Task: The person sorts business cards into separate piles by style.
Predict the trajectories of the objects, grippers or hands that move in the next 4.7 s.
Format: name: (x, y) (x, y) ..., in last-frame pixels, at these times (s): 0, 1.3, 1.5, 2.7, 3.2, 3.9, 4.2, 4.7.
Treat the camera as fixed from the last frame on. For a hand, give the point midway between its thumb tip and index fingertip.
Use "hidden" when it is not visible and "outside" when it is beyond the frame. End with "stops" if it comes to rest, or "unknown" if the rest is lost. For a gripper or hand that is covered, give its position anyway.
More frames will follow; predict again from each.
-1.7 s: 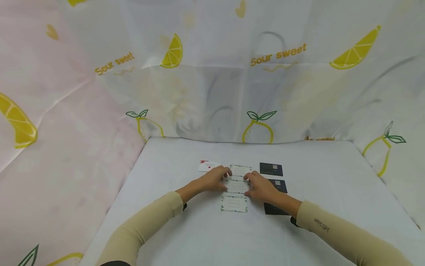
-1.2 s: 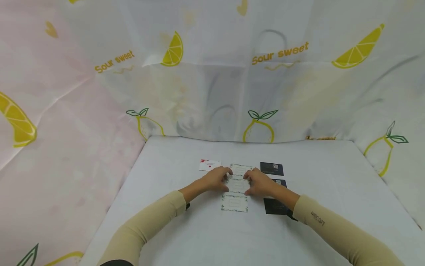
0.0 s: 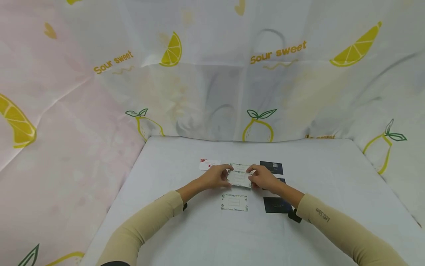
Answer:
white card with green leaf border: (239, 179) (242, 165) (242, 166) (241, 169) stops
left hand: (229, 179) (233, 165) (233, 166) (231, 170) (231, 169) (231, 165) (226, 163) (220, 175)
right hand: (244, 176) (245, 166) (245, 168) (244, 171) (244, 170) (243, 167) (243, 170) (249, 178)

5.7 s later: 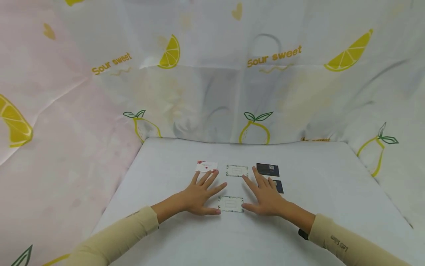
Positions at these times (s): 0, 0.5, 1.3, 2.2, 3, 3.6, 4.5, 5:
white card with green leaf border: (230, 204) (230, 204) (231, 205) (232, 207) (234, 187) (237, 173) (238, 169) (240, 167)
right hand: (239, 192) (235, 195) (231, 205) (233, 202) (234, 190) (237, 176) (238, 173) (240, 172)

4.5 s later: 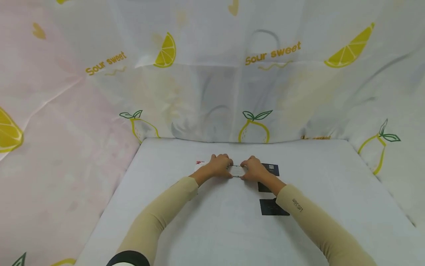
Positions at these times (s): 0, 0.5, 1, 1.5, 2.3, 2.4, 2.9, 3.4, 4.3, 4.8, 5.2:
left hand: (229, 172) (228, 171) (229, 172) (232, 166) (229, 177) (231, 176) (252, 167) (258, 169) (258, 173) stops
right hand: (237, 173) (239, 172) (240, 173) (245, 168) (279, 174) (281, 174) (274, 169) (269, 170) (269, 174) stops

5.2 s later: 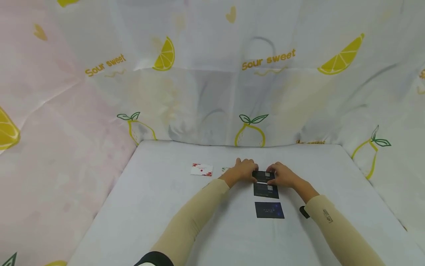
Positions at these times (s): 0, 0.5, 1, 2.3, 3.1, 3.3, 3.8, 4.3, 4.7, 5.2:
black card with QR code: (266, 191) (266, 191) (266, 191) (266, 191) (266, 189) (265, 188) (265, 187) (266, 187) (267, 184) (266, 178)
left hand: (254, 177) (257, 170) (253, 174) (259, 185) (256, 188) (255, 188) (256, 187) (258, 185) (258, 184) (257, 179)
right hand: (264, 178) (267, 172) (273, 171) (268, 187) (266, 190) (265, 191) (266, 190) (269, 183) stops

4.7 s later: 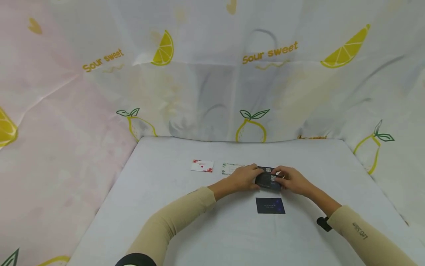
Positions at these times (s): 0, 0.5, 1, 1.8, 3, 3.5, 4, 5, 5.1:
black card with QR code: (268, 180) (267, 174) (266, 169) (266, 171) stops
left hand: (259, 180) (258, 175) (257, 170) (255, 173) (260, 173) (257, 182) (246, 194) (262, 198) (262, 200)
right hand: (271, 177) (269, 177) (268, 171) (267, 174) (269, 171) (274, 179) (274, 185) (268, 200) (267, 202)

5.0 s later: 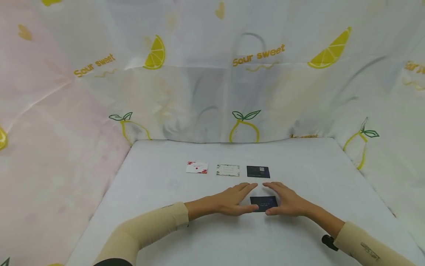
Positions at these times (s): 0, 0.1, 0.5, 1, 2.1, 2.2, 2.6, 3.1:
dark navy business card: (264, 203) (264, 203) (265, 203) (262, 201) (257, 167) (258, 167) (259, 169) (258, 171)
left hand: (255, 196) (256, 199) (251, 204) (251, 201) (247, 169) (247, 168) (247, 171) (247, 173)
right hand: (261, 199) (261, 201) (263, 205) (260, 198) (258, 170) (258, 169) (259, 171) (260, 173)

